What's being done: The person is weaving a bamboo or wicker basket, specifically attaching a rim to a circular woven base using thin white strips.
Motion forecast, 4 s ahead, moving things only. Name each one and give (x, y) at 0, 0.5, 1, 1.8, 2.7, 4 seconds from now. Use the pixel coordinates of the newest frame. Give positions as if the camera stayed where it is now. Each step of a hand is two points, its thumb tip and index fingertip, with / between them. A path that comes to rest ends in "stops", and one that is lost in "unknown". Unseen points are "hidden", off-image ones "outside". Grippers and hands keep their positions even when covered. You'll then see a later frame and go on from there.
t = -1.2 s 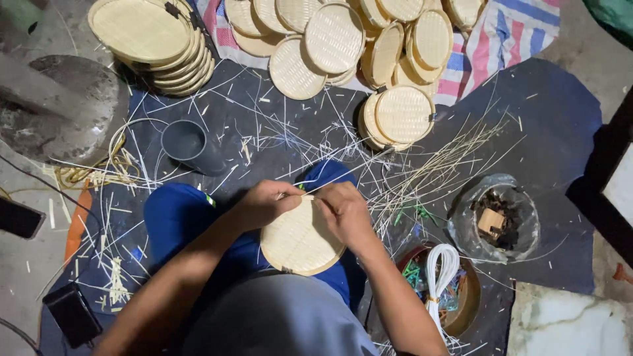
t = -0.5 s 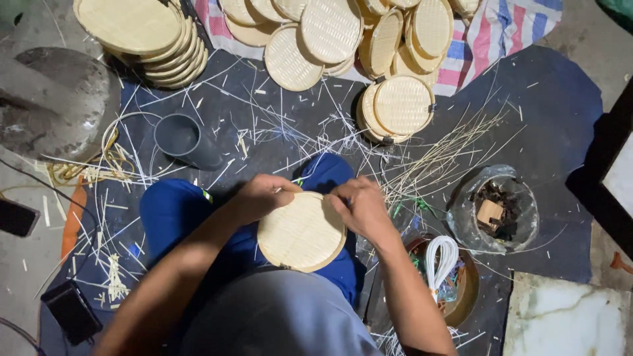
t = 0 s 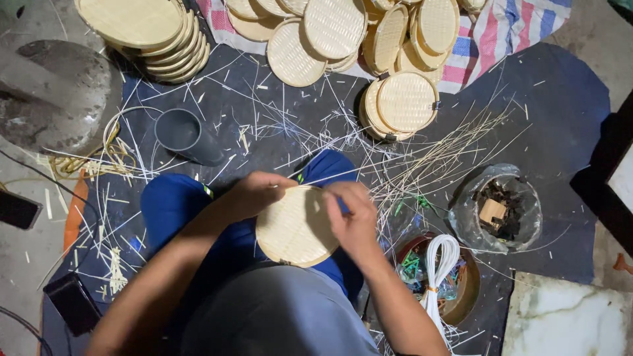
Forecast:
thin white binding strip: (315, 180) (319, 187) (318, 186) (309, 196) (302, 199) (322, 189)
right hand: (324, 197)/(324, 191) (305, 199)/(294, 201) (301, 200)/(294, 201) (321, 200)/(325, 195) (311, 200)/(311, 202) (305, 201)/(298, 206)

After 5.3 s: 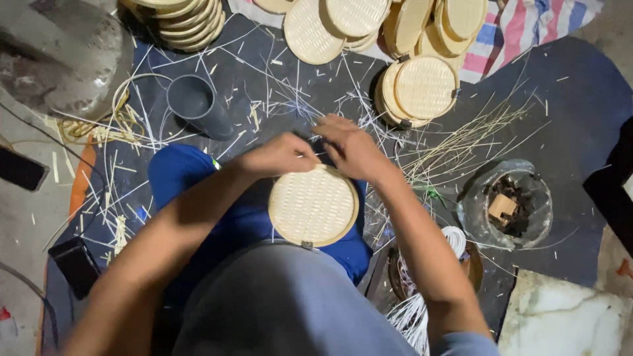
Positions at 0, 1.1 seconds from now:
thin white binding strip: (318, 158) (356, 191)
left hand: (311, 165)/(314, 163) (310, 187)/(309, 181)

